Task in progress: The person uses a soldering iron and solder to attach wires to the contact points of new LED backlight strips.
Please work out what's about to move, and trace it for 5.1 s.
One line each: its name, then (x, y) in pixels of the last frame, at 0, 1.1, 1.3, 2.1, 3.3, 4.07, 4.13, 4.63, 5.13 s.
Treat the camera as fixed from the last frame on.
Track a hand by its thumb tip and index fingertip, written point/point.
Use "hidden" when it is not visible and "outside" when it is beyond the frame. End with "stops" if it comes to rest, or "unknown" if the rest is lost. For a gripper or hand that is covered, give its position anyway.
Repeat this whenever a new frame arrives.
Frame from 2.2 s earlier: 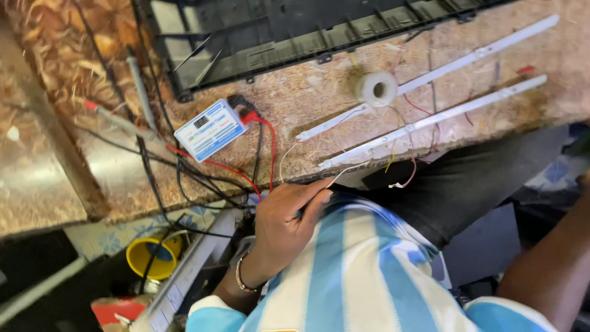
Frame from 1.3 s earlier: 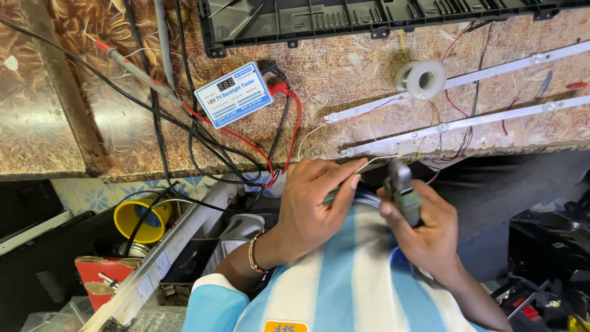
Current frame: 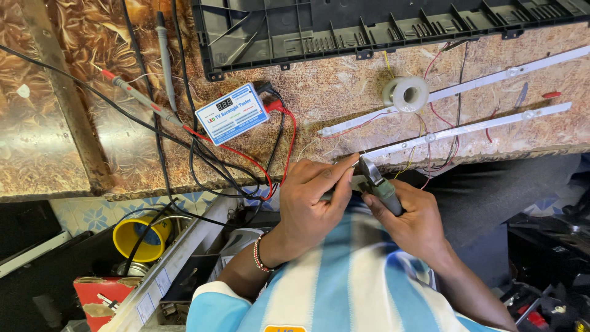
green-handled cutting pliers: (383, 192) (375, 194) (364, 201) (415, 200) (589, 110) stops
white solder spool: (407, 94) (407, 94) (407, 94) (407, 94) (401, 83) (396, 135) (395, 134) (388, 141) (388, 141)
thin white wire: (355, 164) (341, 174) (339, 171) (324, 171) (334, 189) (300, 151) (301, 150) (352, 187) hidden
left hand: (350, 171)/(357, 157) (337, 175)/(341, 180) (336, 171)/(330, 192) (315, 172)/(312, 192) (335, 200)/(335, 189) (342, 185)/(338, 178) (345, 186)/(341, 180) (353, 188)/(349, 184) (351, 199)/(348, 191)
right hand: (370, 197)/(373, 200) (370, 192)/(384, 199) (356, 202)/(365, 205) (396, 199)/(399, 212) (398, 112)/(391, 76) (379, 143)/(408, 121) (376, 142)/(404, 119) (404, 160)/(427, 121) outside

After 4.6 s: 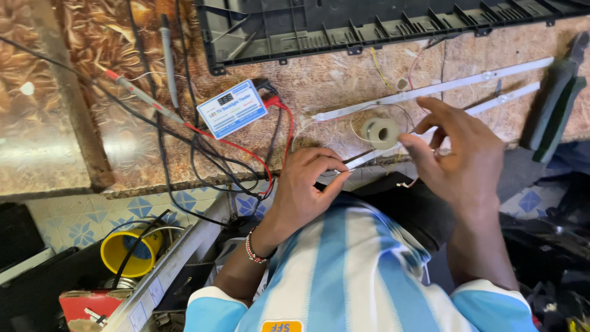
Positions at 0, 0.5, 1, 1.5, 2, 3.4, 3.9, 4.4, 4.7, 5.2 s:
soldering iron: hidden hidden outside (439, 165) (451, 241) hidden hidden (418, 215) (437, 230) (437, 226)
thin white wire: (348, 172) hidden hidden hidden (378, 170) hidden hidden hidden hidden (380, 166)
left hand: (350, 173)/(346, 169) (349, 183)/(345, 177) (357, 175)/(352, 169) (358, 178)/(353, 169) (376, 173)/(375, 168) (371, 173)/(368, 168) (372, 173)/(367, 170) (372, 173)/(367, 171) (377, 170)/(373, 167) (374, 169)/(376, 164)
right hand: (396, 140)/(415, 105) outside outside (474, 150)/(466, 161) (463, 261)/(453, 242) unknown

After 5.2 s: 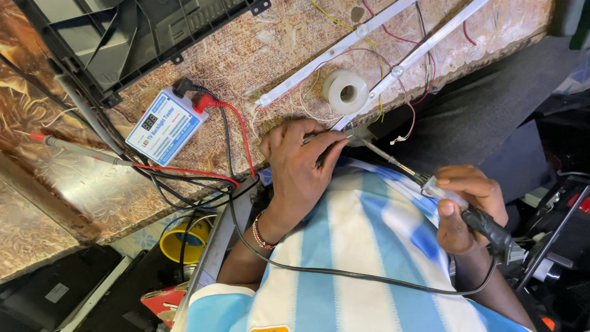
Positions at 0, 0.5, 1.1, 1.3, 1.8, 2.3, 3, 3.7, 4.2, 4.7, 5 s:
soldering iron: (433, 187) (431, 186) (429, 188) (429, 188) (430, 187) (431, 188) (444, 198) (416, 205) (399, 197) (406, 214) (401, 207)
white LED backlight strip: (419, 53) (419, 53) (419, 53) (419, 53) (419, 53) (419, 53) (405, 58) (389, 75) (389, 74) (389, 76) (418, 46)
thin white wire: (348, 136) (348, 135) (348, 135) (348, 136) (349, 136) (348, 136) (243, 136) (246, 145) stops
left hand: (343, 142)/(343, 136) (343, 141)/(343, 135) (342, 141)/(342, 135) (343, 140)/(342, 134) (343, 141)/(343, 135) (343, 141)/(342, 134) (312, 161)/(308, 158) (307, 163)/(302, 164) stops
right hand: (447, 201)/(445, 186) (443, 200)/(441, 185) (438, 200)/(438, 189) (438, 199)/(438, 188) (439, 201)/(438, 189) (439, 201)/(440, 189) (459, 214)/(453, 197) (435, 218)/(431, 204) (414, 211)/(413, 194) (403, 231)/(419, 211) (398, 221)/(413, 212)

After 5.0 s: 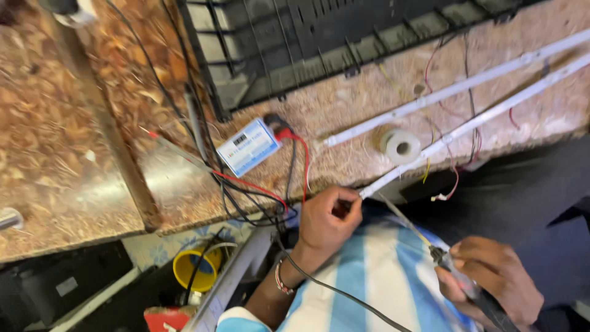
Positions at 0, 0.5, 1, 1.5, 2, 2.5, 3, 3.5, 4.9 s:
soldering iron: (444, 261) (448, 259) (452, 270) (452, 268) (449, 267) (450, 273) (448, 275) (439, 273) (433, 264)
white LED backlight strip: (475, 123) (473, 124) (474, 126) (473, 126) (475, 126) (473, 125) (467, 137) (455, 137) (454, 141)
right hand: (440, 275)/(456, 268) (440, 287)/(450, 255) (449, 270)/(460, 267) (432, 280)/(458, 280) (433, 279)/(461, 270) (436, 278)/(466, 272) (454, 301)/(473, 266) (451, 268)/(434, 289) (429, 272)/(438, 268)

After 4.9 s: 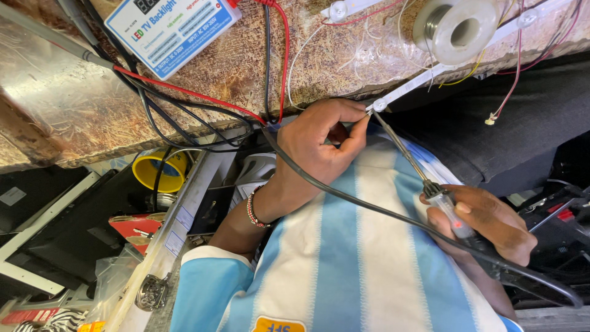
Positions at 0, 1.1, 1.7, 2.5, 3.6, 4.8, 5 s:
soldering iron: (441, 201) (484, 215) (553, 172) outside outside outside outside
white LED backlight strip: (525, 20) (540, 8) outside outside outside outside outside
thin white wire: (289, 88) (275, 76) (279, 99) (269, 77) (306, 106) (274, 85) (271, 81)
left hand: (363, 122)/(360, 121) (362, 93)/(360, 86) (322, 226)/(323, 202) (367, 114)/(362, 78) (372, 92)/(378, 70) (357, 122)/(373, 107) (352, 121)/(361, 106)
right hand: (433, 210)/(447, 206) (474, 229)/(513, 230) (526, 196)/(544, 182) (558, 214)/(586, 201) outside (578, 225)/outside (556, 231)/outside

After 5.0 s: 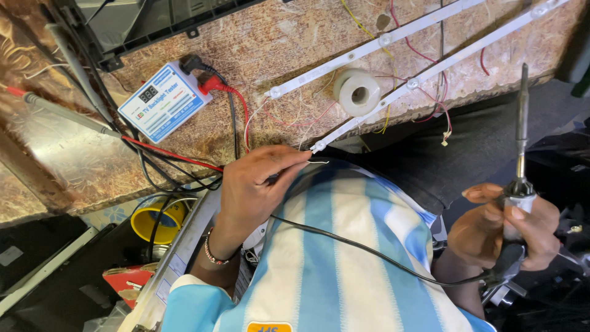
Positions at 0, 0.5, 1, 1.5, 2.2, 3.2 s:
soldering iron: (519, 198) (498, 200) (471, 232) (404, 200) (396, 194) (396, 192)
white LED backlight strip: (441, 67) (420, 78) stops
left hand: (303, 165)/(307, 153) (304, 164)/(303, 159) (303, 163)/(303, 164) (304, 164)/(305, 162) (301, 159)/(304, 160) (297, 159)/(301, 160)
right hand: (471, 241)/(517, 212) (471, 244)/(494, 212) (484, 255)/(464, 242) (415, 212)/(414, 202) (407, 203)/(409, 193) (406, 197)/(397, 194)

